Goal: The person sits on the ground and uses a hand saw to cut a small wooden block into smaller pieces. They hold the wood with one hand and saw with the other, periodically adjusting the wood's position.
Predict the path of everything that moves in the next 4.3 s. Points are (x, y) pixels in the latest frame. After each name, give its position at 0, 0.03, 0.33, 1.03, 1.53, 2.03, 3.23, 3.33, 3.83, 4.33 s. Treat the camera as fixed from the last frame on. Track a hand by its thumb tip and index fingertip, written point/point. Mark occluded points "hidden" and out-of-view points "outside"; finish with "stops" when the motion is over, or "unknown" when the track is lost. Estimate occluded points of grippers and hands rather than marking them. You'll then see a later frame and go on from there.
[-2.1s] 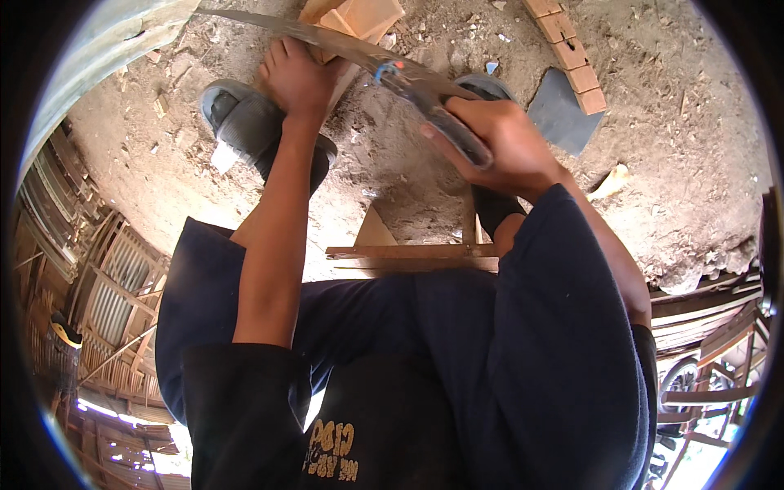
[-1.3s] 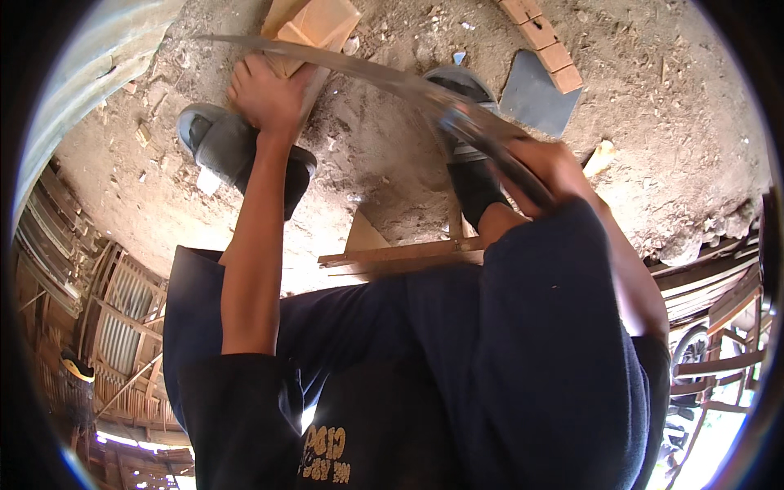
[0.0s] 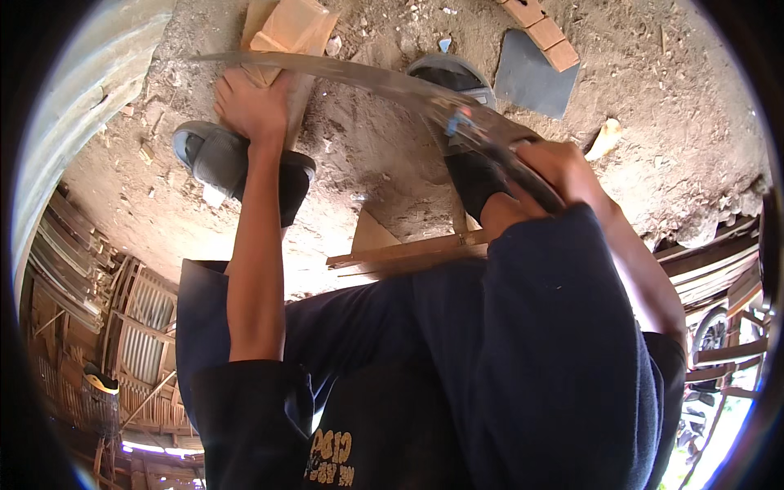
hand saw: (404, 88) (407, 93) (307, 67) (414, 81) (426, 69) (368, 76) (332, 76) (305, 75) (413, 95) (322, 71)
small wooden block: (284, 34) (284, 36) (269, 34) (271, 33) (259, 36) (285, 40) (286, 41) (284, 41) (283, 40) (293, 39)
left hand: (285, 71)/(241, 74) (286, 72)/(243, 75) (272, 81)/(228, 79) (289, 63)/(237, 71) (296, 75)/(233, 72) (306, 73)/(245, 67) (306, 78)/(246, 73) (301, 77)/(244, 74) (303, 74)/(245, 73) (309, 78)/(249, 70)
right hand: (480, 165)/(476, 146) (503, 179)/(500, 161) (403, 127)/(412, 116) (533, 161)/(539, 158) (551, 163)/(567, 153) (489, 143)/(498, 143) (440, 137)/(450, 134) (402, 137)/(410, 127) (519, 184)/(532, 172) (423, 131)/(426, 125)

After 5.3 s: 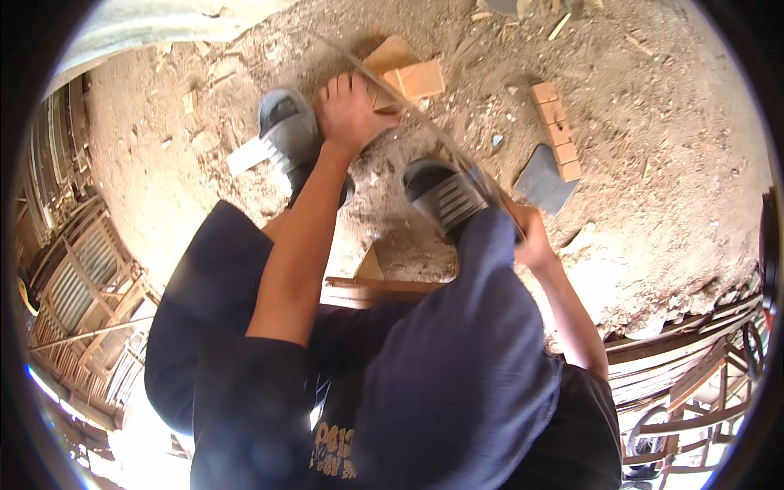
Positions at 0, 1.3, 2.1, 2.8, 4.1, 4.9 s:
hand saw: (441, 137) (433, 138) (413, 118) (473, 186) (477, 179) (447, 139)
small wooden block: (404, 85) (395, 79) (393, 81) (396, 86) (392, 82) (388, 75)
left hand: (397, 111)/(359, 77) (387, 113)/(349, 78) (385, 113)/(350, 83) (389, 115)/(354, 82) (386, 101)/(354, 76) (385, 102)/(342, 74)
right hand: (493, 221)/(489, 204) (477, 223)/(484, 218) (451, 205)/(454, 191) (512, 267)/(510, 264) (512, 251)/(513, 253) (494, 225)/(498, 219)

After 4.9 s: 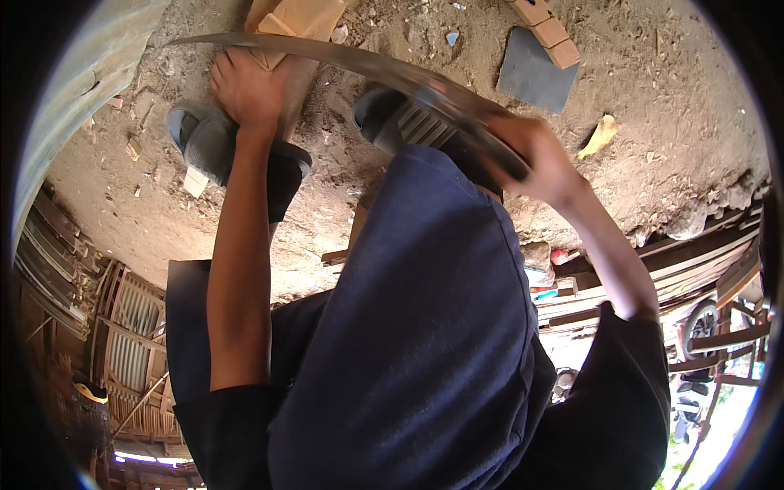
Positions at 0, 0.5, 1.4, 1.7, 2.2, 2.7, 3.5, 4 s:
hand saw: (377, 66) (408, 83) (379, 67) (328, 50) (343, 55) (396, 66) outside outside
small wooden block: (292, 23) (293, 19) (279, 21) (277, 20) (277, 19) (274, 18) (264, 23) (260, 11)
left hand: (302, 53)/(241, 49) (297, 54)/(242, 50) (290, 52)/(235, 45) (277, 54)/(232, 45) (277, 49)/(231, 45) (283, 49)/(232, 47) (274, 47)/(241, 39) (262, 32)/(251, 29)
right hand: (479, 154)/(482, 143) (489, 185)/(494, 165) (481, 152)/(487, 150) (433, 112)/(435, 108) (441, 129)/(444, 118) (498, 155)/(495, 143) (556, 62)/(553, 64) (522, 80)/(522, 87)

